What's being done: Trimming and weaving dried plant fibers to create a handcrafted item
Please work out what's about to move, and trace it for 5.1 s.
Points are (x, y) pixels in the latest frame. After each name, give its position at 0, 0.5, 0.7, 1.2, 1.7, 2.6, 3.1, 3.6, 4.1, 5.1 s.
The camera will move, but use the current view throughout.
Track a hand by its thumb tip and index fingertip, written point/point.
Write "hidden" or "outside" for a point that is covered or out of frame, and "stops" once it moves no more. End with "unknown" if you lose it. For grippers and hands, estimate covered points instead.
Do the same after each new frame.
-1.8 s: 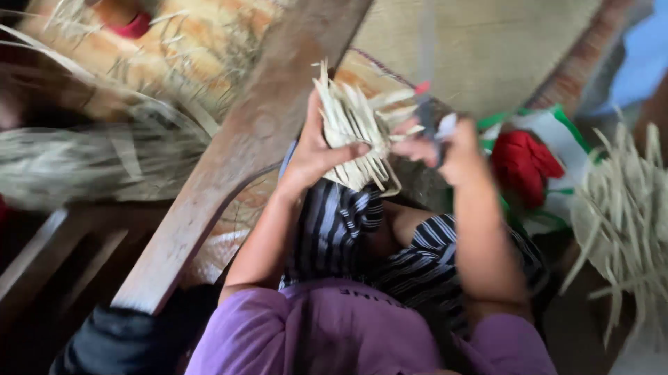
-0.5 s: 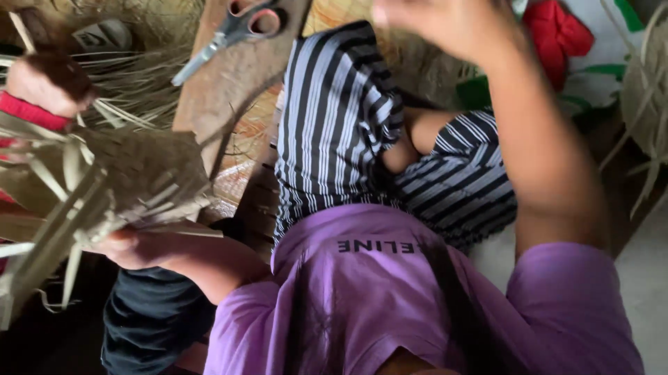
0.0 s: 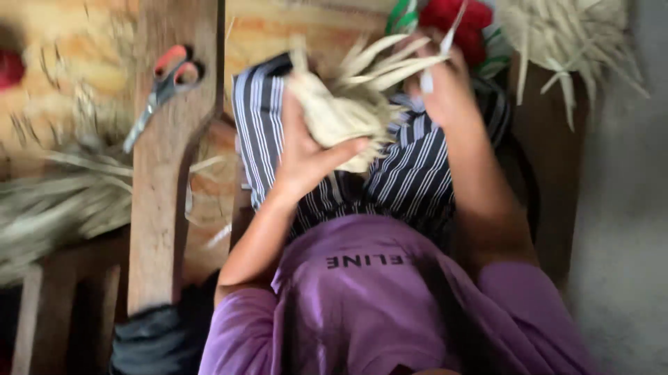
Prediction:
small unfinished woven fiber piece: (342, 117) (397, 56) (316, 28) outside outside (347, 162) (341, 180) (351, 183) (328, 152) (366, 152)
small white-handled weaving tool: (438, 60) (452, 86) outside (553, 32) outside outside outside (500, 29) (382, 123) (408, 124)
woven straw hat with loose strands: (569, 36) (569, 36) (569, 36) (569, 36) (569, 36) outside outside (578, 10) stops
left hand: (363, 142)/(311, 80) (435, 78)/outside (333, 37)/outside outside outside (369, 186)/(317, 133) (361, 192)/(315, 163) (365, 187)/(320, 152) (354, 155)/(292, 138) (359, 113)/(337, 95)
right hand: (420, 43)/(411, 42) (409, 116)/(419, 89) (643, 60)/(631, 55) (547, 20)/(509, 30) (529, 56)/(503, 47) outside outside outside (365, 141)/(355, 113) (393, 151)/(398, 139)

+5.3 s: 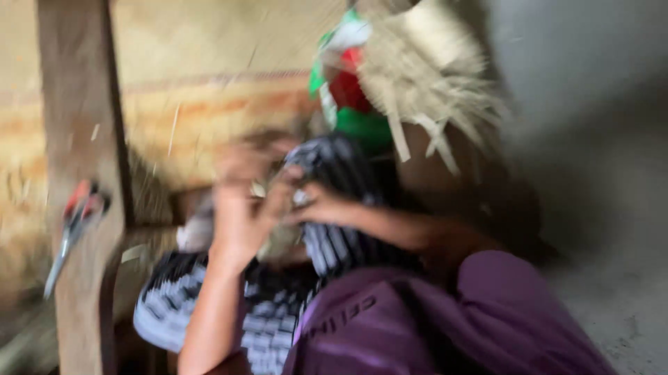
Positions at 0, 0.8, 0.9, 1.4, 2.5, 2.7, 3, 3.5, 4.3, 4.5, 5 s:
small unfinished woven fiber piece: (280, 227) (252, 180) (254, 181) (278, 214) (230, 262) (236, 260) (180, 248) (201, 236) (207, 285) (208, 302) (167, 374)
small white-handled weaving tool: (300, 197) hidden hidden hidden (229, 208) (222, 207) (172, 164) hidden hidden hidden (258, 266)
woven straw hat with loose strands: (426, 68) (432, 54) (424, 60) stops
left hand: (297, 166)/(286, 148) (443, 34)/(485, 19) (442, 38)/(473, 24) (302, 130)/(320, 102) (211, 287)/(189, 277) (216, 293)/(205, 270) (193, 278)/(185, 274) (194, 278)/(195, 275) (180, 365)/(184, 351) outside/(201, 356) outside
right hand: (277, 219)/(282, 192) (313, 186)/(310, 168) (321, 181)/(321, 163) (294, 199)/(297, 180) (250, 237)/(242, 225) (249, 232)/(239, 225) (185, 201)/(178, 184) (224, 235)/(210, 196) (246, 259)/(233, 232) (243, 277)/(227, 245) (237, 314)/(228, 259)

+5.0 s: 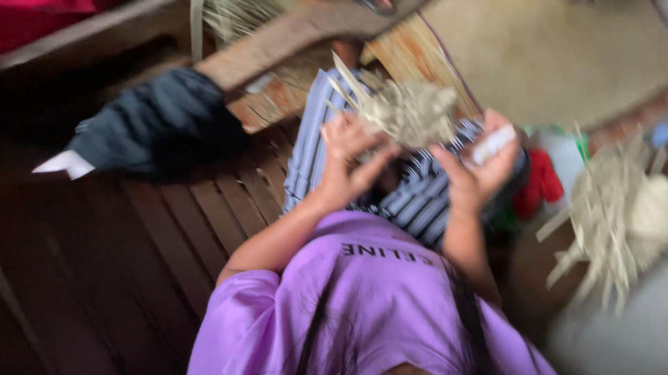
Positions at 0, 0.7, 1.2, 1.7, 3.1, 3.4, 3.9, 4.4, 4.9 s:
small unfinished woven fiber piece: (409, 112) (447, 113) (430, 97) (419, 85) (432, 71) (438, 67) (441, 67) stops
small white-handled weaving tool: (493, 144) (489, 161) (481, 128) (473, 97) hidden hidden hidden hidden hidden
left hand: (401, 154)/(395, 142) (435, 159)/(438, 147) (433, 134)/(422, 130) (431, 119)/(423, 111) (410, 88)/(416, 89) (419, 86)/(421, 89) (421, 93)/(423, 87) (420, 89)/(422, 90) (413, 90)/(426, 90)
right hand: (429, 147)/(482, 120) (451, 137)/(469, 144) (437, 125)/(450, 126) (451, 94)/(453, 95) (446, 109)/(429, 87) (446, 112)/(429, 88) (445, 115)/(430, 89) (442, 115)/(427, 90) (451, 115)/(435, 92)

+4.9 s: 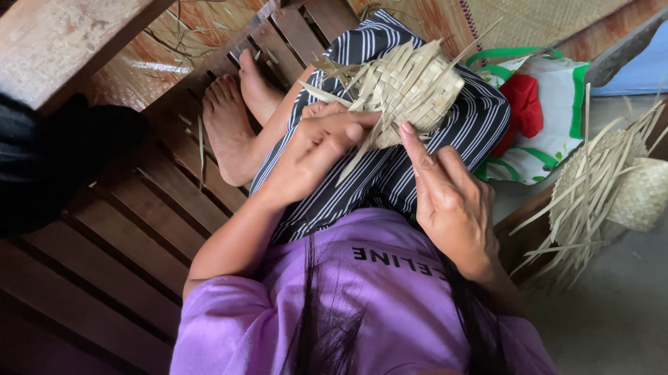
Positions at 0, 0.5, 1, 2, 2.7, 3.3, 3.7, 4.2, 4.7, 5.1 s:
small unfinished woven fiber piece: (409, 92) (405, 97) (402, 100) (401, 98) (404, 95) (396, 89) (390, 92) (392, 106) (390, 89) (404, 59)
left hand: (359, 131)/(382, 119) (363, 129)/(372, 128) (365, 128)/(364, 137) (366, 129)/(365, 135) (370, 134)/(369, 126) (376, 135)/(369, 138) (367, 131)/(366, 132) (369, 142)/(368, 144) (368, 117)/(365, 125) (387, 89)/(383, 91)
right hand: (419, 165)/(396, 129) (412, 171)/(395, 134) (415, 167)/(387, 135) (416, 171)/(394, 138) (422, 175)/(401, 138) (429, 165)/(400, 132) (421, 168)/(391, 130) (424, 177)/(388, 140) (424, 144)/(389, 121) (422, 113)/(397, 86)

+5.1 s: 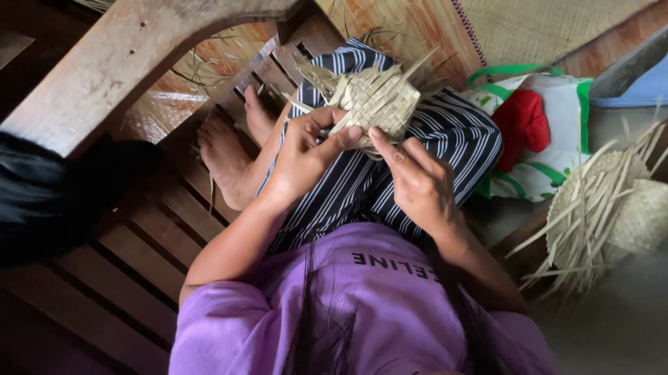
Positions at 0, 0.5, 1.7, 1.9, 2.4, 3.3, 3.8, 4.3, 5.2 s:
small unfinished woven fiber piece: (376, 104) (383, 99) (388, 128) (385, 129) (382, 129) (383, 131) stops
left hand: (361, 131)/(360, 131) (372, 132)/(368, 130) (365, 154)/(366, 167) (362, 160)/(363, 169) (333, 162)/(344, 154) (346, 160)/(352, 141) (347, 164)/(359, 147) (356, 178)/(367, 164) (345, 204)/(348, 173)
right hand: (395, 151)/(368, 130) (391, 150)/(370, 123) (389, 173)/(375, 150) (382, 178)/(373, 156) (380, 178)/(378, 157) (382, 180)/(378, 160) (382, 182)/(380, 160) (386, 182)/(379, 162) (381, 180)/(373, 156)

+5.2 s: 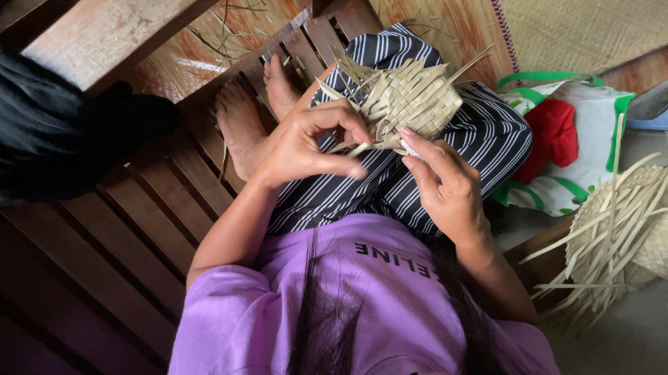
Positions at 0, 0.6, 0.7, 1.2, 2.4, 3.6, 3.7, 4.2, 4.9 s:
small unfinished woven fiber piece: (411, 104) (410, 104) (410, 105) (411, 104) (398, 115) (394, 98) (392, 88) (376, 74) (375, 71)
left hand: (361, 173)/(368, 143) (379, 139)/(380, 129) (377, 135)/(378, 126) (377, 131)/(379, 125) (380, 132)/(366, 131) (363, 116)/(353, 84) (361, 107)/(346, 76) (348, 89)/(326, 55) (336, 87)/(327, 37)
right hand: (402, 155)/(398, 125) (400, 157)/(394, 133) (397, 157)/(391, 133) (397, 155)/(391, 131) (386, 168)/(379, 151) (387, 147)/(373, 128) (389, 139)/(373, 117) (374, 126)/(367, 102) (382, 128)/(369, 100)

